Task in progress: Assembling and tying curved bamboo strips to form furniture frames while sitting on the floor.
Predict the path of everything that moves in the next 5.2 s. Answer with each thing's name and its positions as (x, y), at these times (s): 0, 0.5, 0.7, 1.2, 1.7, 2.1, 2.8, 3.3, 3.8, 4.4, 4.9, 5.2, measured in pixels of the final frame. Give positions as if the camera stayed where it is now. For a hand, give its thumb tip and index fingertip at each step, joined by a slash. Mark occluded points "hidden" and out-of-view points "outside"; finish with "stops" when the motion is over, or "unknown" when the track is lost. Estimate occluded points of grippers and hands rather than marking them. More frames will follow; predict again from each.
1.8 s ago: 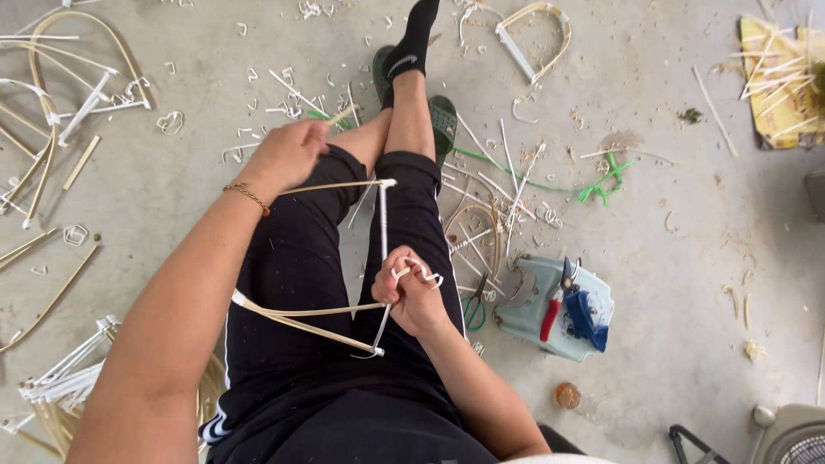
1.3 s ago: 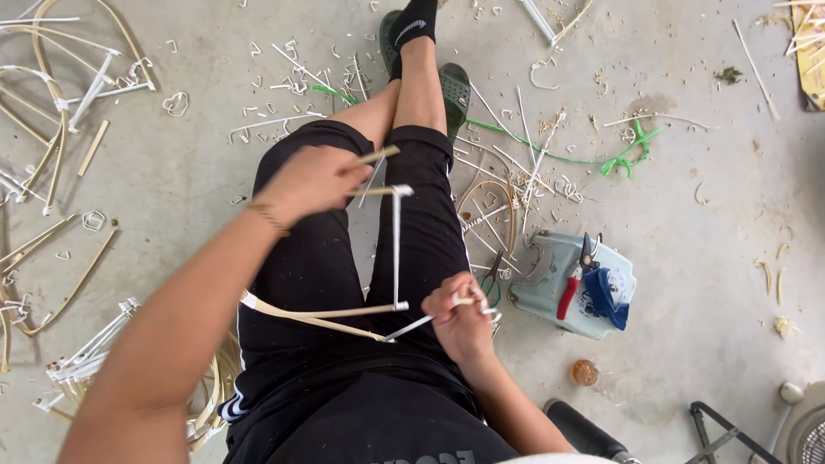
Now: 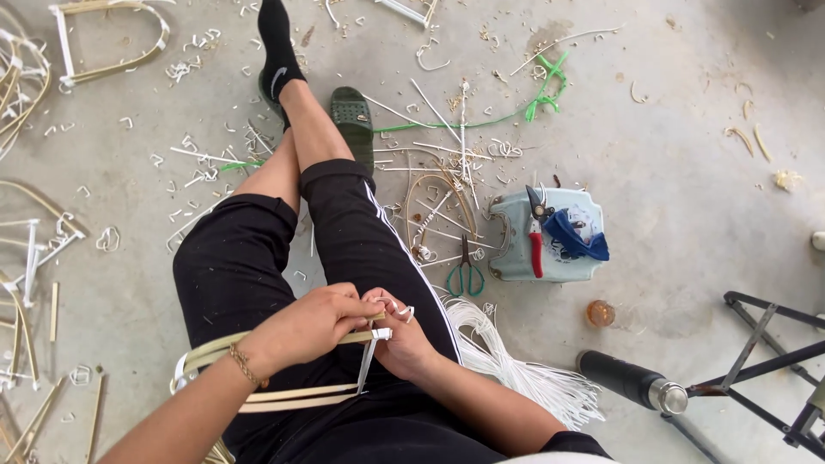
left hand: (366, 326)/(385, 311) (369, 326)/(391, 309) (373, 327)/(394, 310) (374, 319)/(395, 310) (379, 317)/(396, 307) (378, 316)/(383, 318) (362, 325)/(366, 318) (354, 304)/(355, 302) (353, 306)/(353, 305) (351, 323)/(350, 317) (344, 312)/(352, 307) (350, 322)/(356, 307)
right hand: (372, 305)/(367, 305) (373, 312)/(370, 314) (377, 310)/(371, 312) (390, 313)/(379, 313) (415, 328)/(406, 315) (386, 313)/(388, 309) (345, 326)/(344, 320) (411, 287)/(423, 269) (367, 310)/(366, 305) (351, 283)/(354, 287) (373, 330)/(368, 320) (370, 332)/(364, 325)

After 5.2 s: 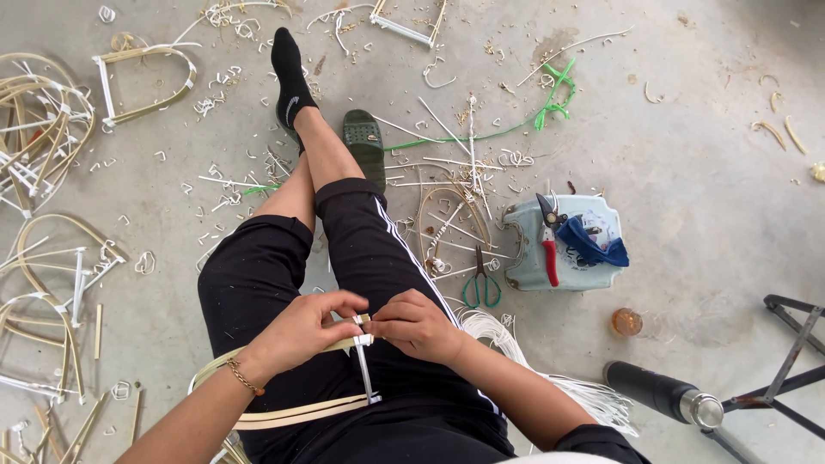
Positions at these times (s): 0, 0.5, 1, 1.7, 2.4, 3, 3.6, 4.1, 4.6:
left hand: (357, 327)/(364, 312) (353, 341)/(346, 332) (358, 362)/(351, 354) (361, 341)/(361, 342) (374, 345)/(364, 342) (371, 348)/(360, 344) (367, 351)/(359, 347) (370, 349)/(354, 321) (373, 342)/(357, 318)
right hand: (379, 336)/(371, 329) (377, 338)/(366, 336) (368, 331)/(361, 338) (385, 352)/(387, 343) (384, 339)/(381, 328) (389, 340)/(379, 335) (390, 344)/(370, 332) (383, 323)/(367, 312) (397, 340)/(381, 333)

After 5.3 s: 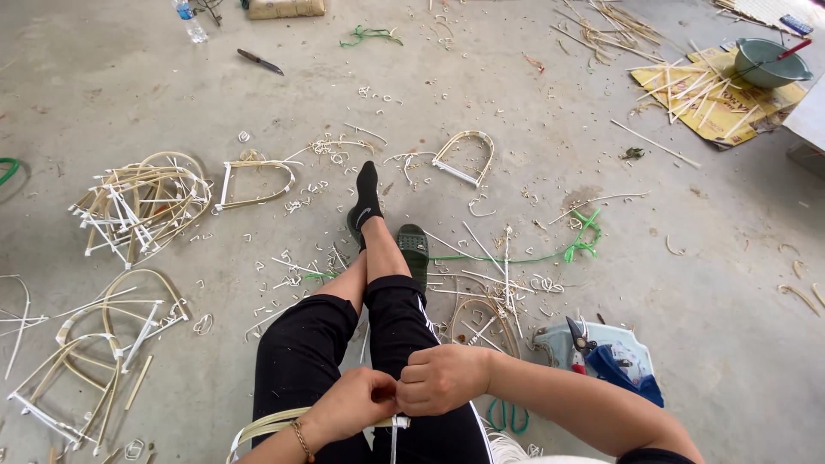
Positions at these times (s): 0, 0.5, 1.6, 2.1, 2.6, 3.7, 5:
U-shaped bamboo frame with white bindings: (322, 432) (318, 445) hidden hidden (436, 407) (383, 397) (335, 371)

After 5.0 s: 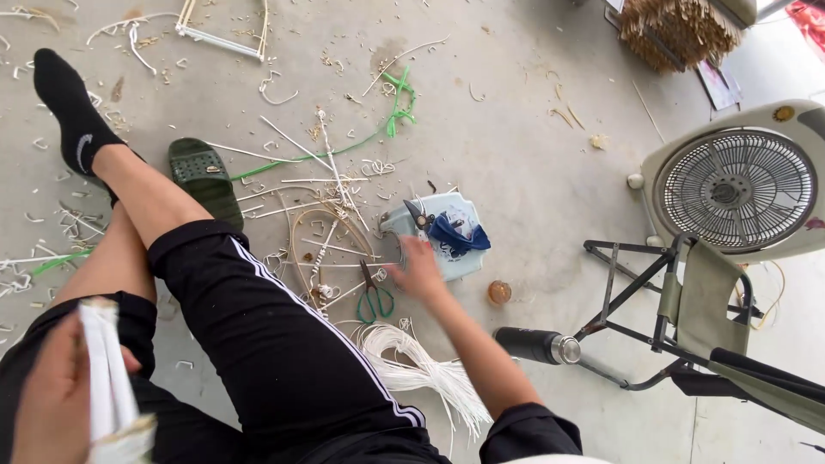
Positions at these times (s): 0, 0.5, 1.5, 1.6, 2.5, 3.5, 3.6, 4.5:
U-shaped bamboo frame with white bindings: (113, 387) (140, 423) (266, 452) (271, 451) outside outside outside outside
red-handled pruning shears: (418, 219) (418, 219) (308, 372) (288, 395) (292, 423) (292, 407) (291, 397) (306, 329)
left hand: (88, 341)/(85, 318) (146, 431)/(146, 386) (225, 415)/(234, 376) (229, 414)/(237, 376) (231, 425)/(251, 411) (239, 423)/(256, 401) (236, 418)/(247, 391) (61, 415)/(57, 371)
right hand: (385, 267)/(401, 237) (462, 229)/(467, 227) (339, 410)/(334, 389) (329, 425)/(319, 400) (347, 450)/(295, 389) (324, 425)/(298, 389) (322, 410)/(305, 384) (327, 364)/(337, 339)

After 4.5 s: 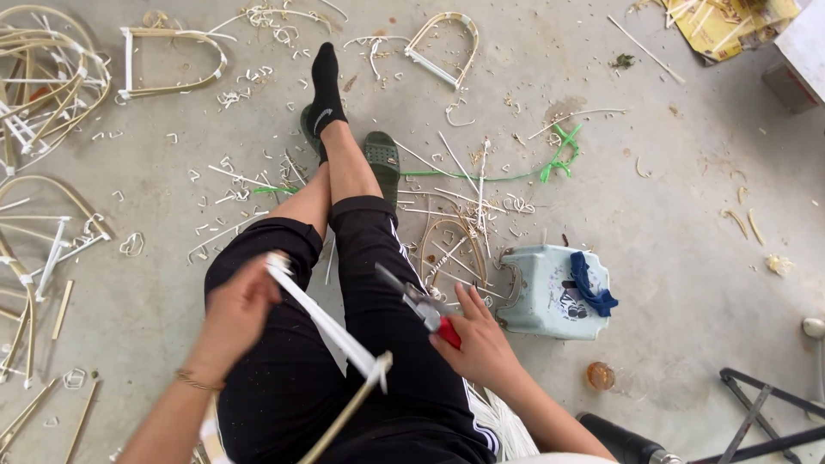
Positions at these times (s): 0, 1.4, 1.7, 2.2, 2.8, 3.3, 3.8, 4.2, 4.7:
U-shaped bamboo frame with white bindings: (299, 367) (366, 403) (371, 400) (375, 400) (370, 402) (329, 361) (311, 317) (294, 276) (353, 287)
red-handled pruning shears: (425, 309) (431, 340) (404, 374) (409, 366) (394, 352) (536, 289) (535, 304) stops
blue cloth: (590, 286) (590, 286) (590, 286) (590, 286) (590, 286) (590, 286) (582, 280) (380, 293) (347, 236)
left hand: (266, 284)/(276, 254) (355, 342)/(352, 361) (358, 342)/(352, 361) (358, 339)/(371, 335) (356, 340)/(367, 335) (296, 309)/(299, 287) unknown
right hand: (432, 347)/(445, 331) (422, 391)/(426, 374) (418, 408)/(422, 392) (430, 420)/(407, 347) (406, 378)/(399, 348) (519, 319)/(546, 302) (566, 278)/(577, 277) (393, 286)/(385, 281) (355, 236)/(365, 226)

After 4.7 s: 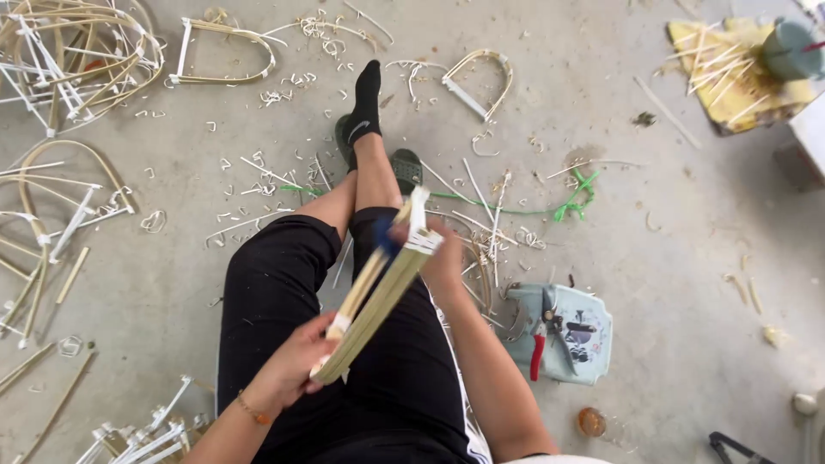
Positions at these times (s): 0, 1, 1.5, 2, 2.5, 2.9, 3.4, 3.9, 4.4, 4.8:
U-shaped bamboo frame with white bindings: (376, 286) (418, 271) (386, 266) (392, 340) (383, 323) (373, 301) (365, 271) (350, 203) (362, 238) (351, 240)
blue cloth: (388, 236) (398, 275) (414, 307) (447, 307) (574, 335) stops
green-handled scissors: (483, 335) (483, 335) (483, 335) (483, 335) (483, 335) (460, 341) (425, 317) (396, 300) (403, 280) (386, 362)
left hand: (341, 339)/(349, 312) (355, 339)/(339, 308) (361, 321)/(370, 301) (327, 366)/(336, 342) (237, 258)/(256, 243) (289, 280)/(297, 270) (291, 244)/(304, 234) (303, 246)/(295, 241) (359, 279)/(377, 279) (348, 266)/(376, 259)
right hand: (387, 238)/(396, 230) (388, 276)/(388, 283) (388, 299)/(405, 270) (433, 302)/(446, 279) (512, 333)/(519, 327) (447, 361)/(464, 343) (446, 306)/(418, 299) (380, 299)/(392, 279) (397, 264)/(399, 255) (400, 334)/(365, 360)

